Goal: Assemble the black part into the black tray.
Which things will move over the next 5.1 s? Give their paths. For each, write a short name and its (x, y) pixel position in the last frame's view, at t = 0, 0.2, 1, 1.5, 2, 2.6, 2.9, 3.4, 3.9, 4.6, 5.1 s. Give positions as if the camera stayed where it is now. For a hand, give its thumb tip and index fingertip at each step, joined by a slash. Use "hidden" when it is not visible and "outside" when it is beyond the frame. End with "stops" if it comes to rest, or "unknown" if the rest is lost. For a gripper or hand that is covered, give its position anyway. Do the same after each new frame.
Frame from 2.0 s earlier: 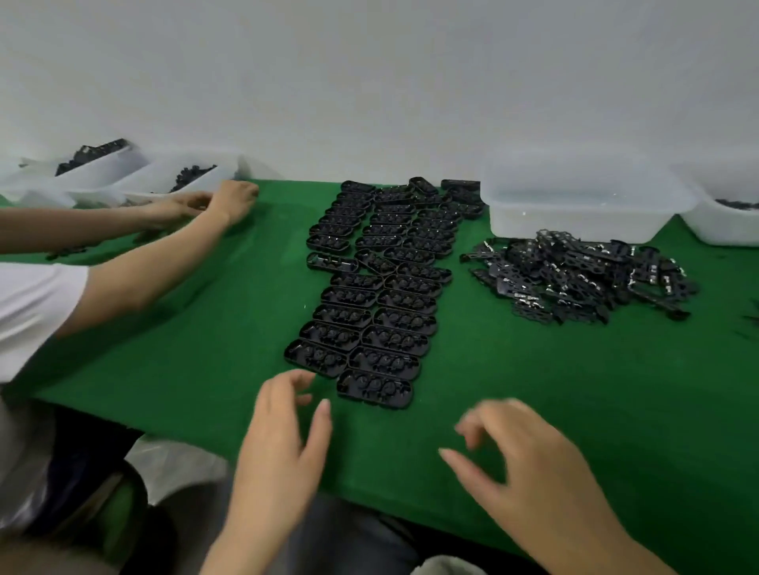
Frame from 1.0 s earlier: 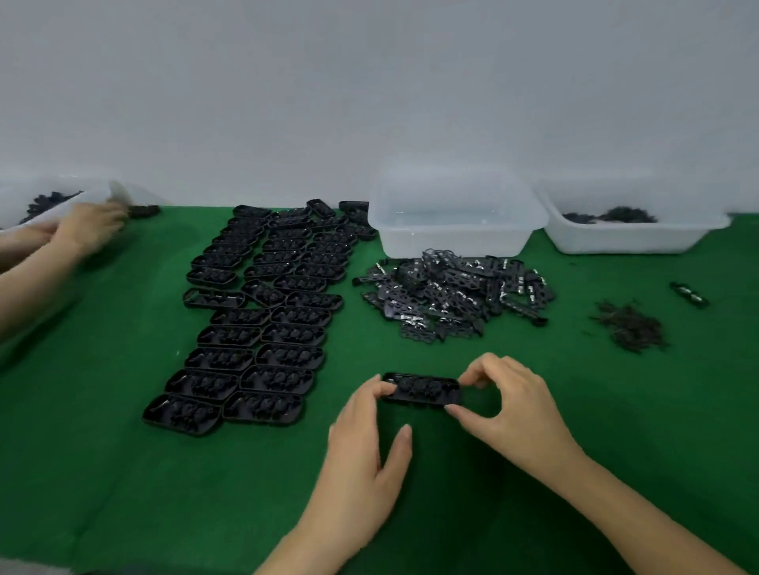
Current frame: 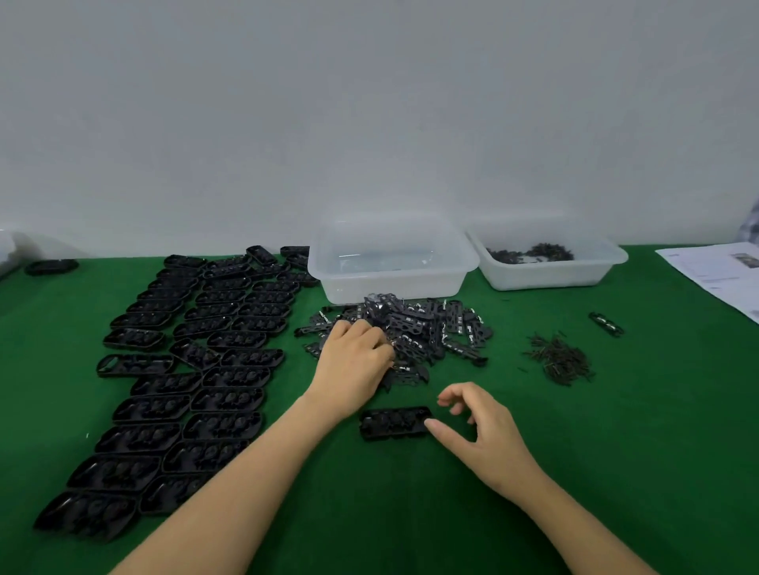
flat black part with metal contacts: hidden hidden (391, 387) (403, 410) (403, 413) (407, 410) (403, 411) (399, 416) stops
left hand: (385, 370)/(382, 366) (381, 351)/(379, 354) (394, 396)/(396, 368) (405, 407)/(412, 385) (405, 421)/(409, 396) (414, 415)/(419, 391) (416, 413)/(420, 388) (403, 423)/(401, 399) (383, 444)/(385, 426) (378, 441)/(394, 422) (379, 437)/(392, 416)
right hand: (429, 425)/(435, 404) (431, 410)/(436, 397) (416, 401)/(418, 370) (407, 439)/(418, 410) (404, 441)/(417, 413) (404, 440)/(415, 407) (402, 440)/(412, 407) (401, 432)/(414, 406) (402, 437)/(414, 410) (460, 387)/(464, 370) (518, 363)/(517, 364)

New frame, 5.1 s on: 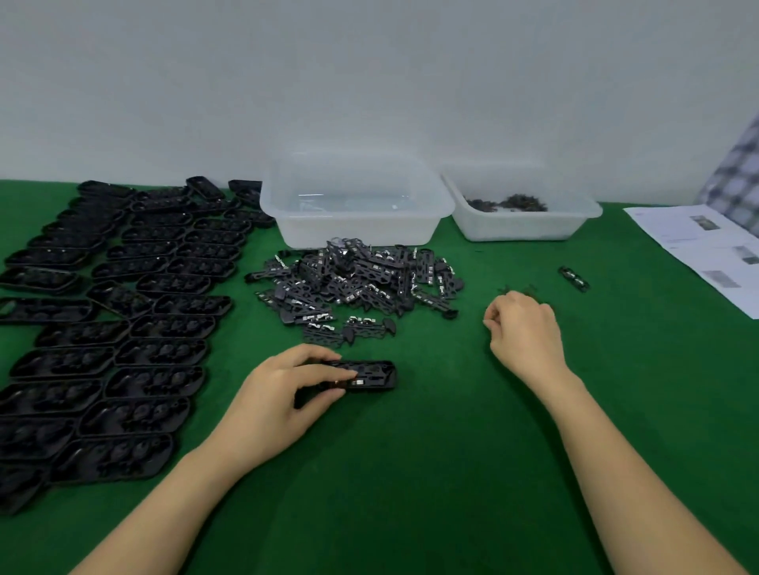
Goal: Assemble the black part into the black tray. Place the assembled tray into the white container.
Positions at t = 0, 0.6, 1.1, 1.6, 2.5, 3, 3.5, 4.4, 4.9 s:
black plastic tray: (361, 376) (349, 377) (355, 377) (356, 377) (353, 377) (351, 374) (350, 334) (324, 195) (320, 197)
flat black part with metal contacts: (363, 375) (353, 376) (356, 377) (356, 377) (353, 377) (351, 374) (350, 334) (324, 195) (320, 197)
left hand: (340, 393)/(355, 371) (343, 398)/(347, 349) (340, 397)/(348, 354) (340, 396)/(348, 355) (339, 393)/(347, 353) (337, 391)/(345, 351) (338, 353)/(332, 322) (299, 185)/(301, 183) (262, 161)/(257, 150)
right hand: (489, 316)/(487, 318) (370, 372)/(375, 374) (372, 376)/(382, 356) (377, 379)/(374, 359) (363, 382)/(373, 362) (362, 391)/(366, 361) (356, 348)/(356, 323) (333, 202)/(339, 192) (299, 210)/(307, 210)

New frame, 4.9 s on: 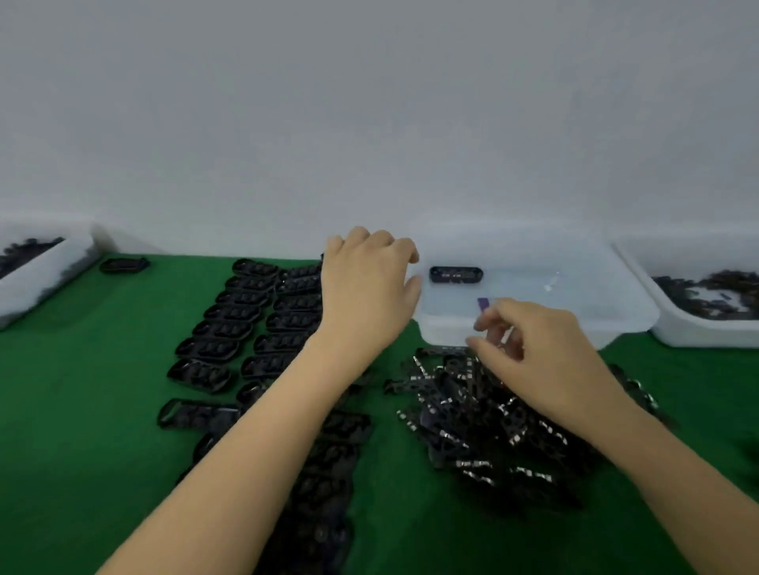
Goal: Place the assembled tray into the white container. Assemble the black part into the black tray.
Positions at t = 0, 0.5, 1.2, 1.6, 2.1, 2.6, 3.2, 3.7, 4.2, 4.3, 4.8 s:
flat black part with metal contacts: hidden hidden hidden hidden (541, 492) outside outside outside outside outside outside
left hand: (419, 270)/(412, 254) outside outside (466, 474)/(459, 434) (552, 555)/(540, 532) outside/(586, 574) outside/(560, 568) outside/(572, 565) outside/(586, 559) outside/(585, 565) outside
right hand: (465, 338)/(474, 335) outside outside outside outside/(596, 574) outside outside outside outside outside outside

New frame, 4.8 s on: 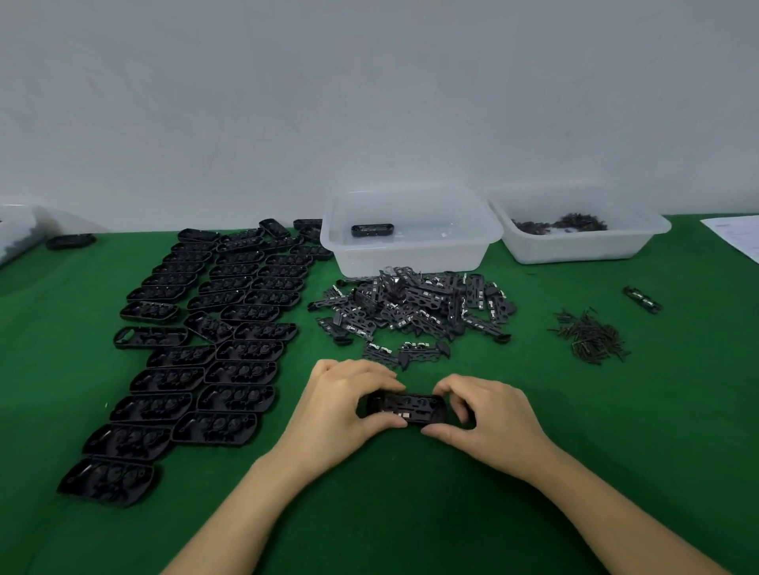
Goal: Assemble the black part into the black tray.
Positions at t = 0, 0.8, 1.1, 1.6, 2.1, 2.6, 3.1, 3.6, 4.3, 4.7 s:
black plastic tray: (406, 409) (407, 405) (409, 405) (416, 405) (413, 406) (407, 380) (398, 379) stops
flat black part with metal contacts: (406, 407) (410, 406) (411, 407) (414, 407) (413, 407) (409, 380) stops
left hand: (410, 424)/(406, 388) (397, 427)/(413, 407) (397, 428)/(413, 406) (395, 430)/(413, 408) (396, 429)/(412, 406) (415, 387)/(413, 359) (418, 376)/(414, 353) (410, 369)/(413, 350) (407, 363)/(410, 366) (415, 370)/(423, 365)
right hand: (418, 428)/(430, 400) (420, 424)/(429, 400) (540, 321)/(540, 316) (556, 324)/(552, 323) (559, 320)/(556, 308) (415, 362)/(416, 352) (414, 374)/(407, 370) (412, 362)/(406, 364) (460, 334)/(455, 326) (420, 368)/(419, 359)

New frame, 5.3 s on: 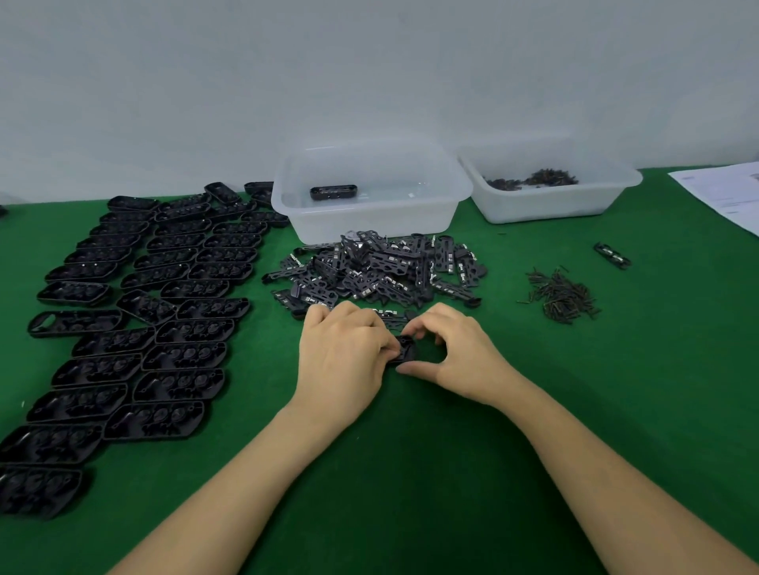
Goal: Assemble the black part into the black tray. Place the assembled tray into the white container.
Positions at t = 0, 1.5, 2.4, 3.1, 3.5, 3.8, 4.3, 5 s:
black plastic tray: (398, 351) (373, 356) (375, 351) hidden hidden hidden (331, 202) (331, 202)
black plastic tray: (213, 308) (213, 308) (213, 308) (213, 308) (213, 308) (213, 308) (213, 308) (301, 301)
flat black part with metal contacts: (400, 349) (378, 353) (378, 350) hidden hidden hidden (331, 202) (331, 202)
left hand: (391, 356)/(393, 357) (362, 378)/(356, 336) (355, 371)/(354, 330) unknown

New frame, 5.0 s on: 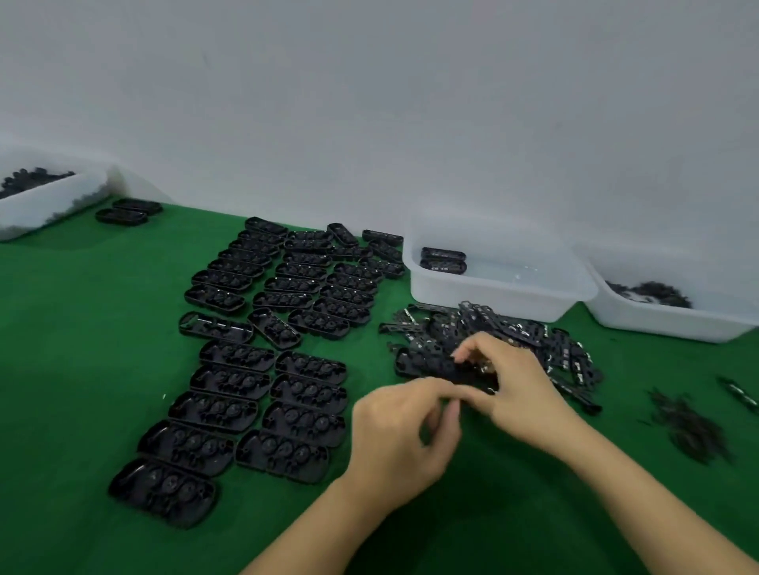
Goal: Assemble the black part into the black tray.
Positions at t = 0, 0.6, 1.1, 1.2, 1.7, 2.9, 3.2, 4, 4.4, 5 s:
black plastic tray: (436, 366) (507, 469) (507, 469) (507, 469) (507, 469) (499, 461) (499, 461) (498, 459) stops
flat black part with metal contacts: hidden hidden (502, 387) (539, 433) (509, 433) (495, 457) (499, 459) (497, 458) (489, 452) (492, 453)
left hand: (455, 396)/(461, 393) (414, 381)/(438, 368) (494, 388)/(482, 378) (524, 432)/(507, 420) (511, 450)/(511, 416) (498, 478)/(490, 442) (484, 482)/(488, 459) (482, 477)/(489, 438) (483, 480)/(486, 426) (479, 472)/(482, 430)
right hand: (447, 391)/(452, 364) (536, 485)/(529, 423) (550, 453)/(550, 406) (545, 454)/(547, 403) (524, 495)/(525, 416) (503, 480)/(520, 459) (517, 476)/(518, 448) (593, 416)/(593, 418) (508, 457)/(508, 459) (506, 454)/(528, 431)

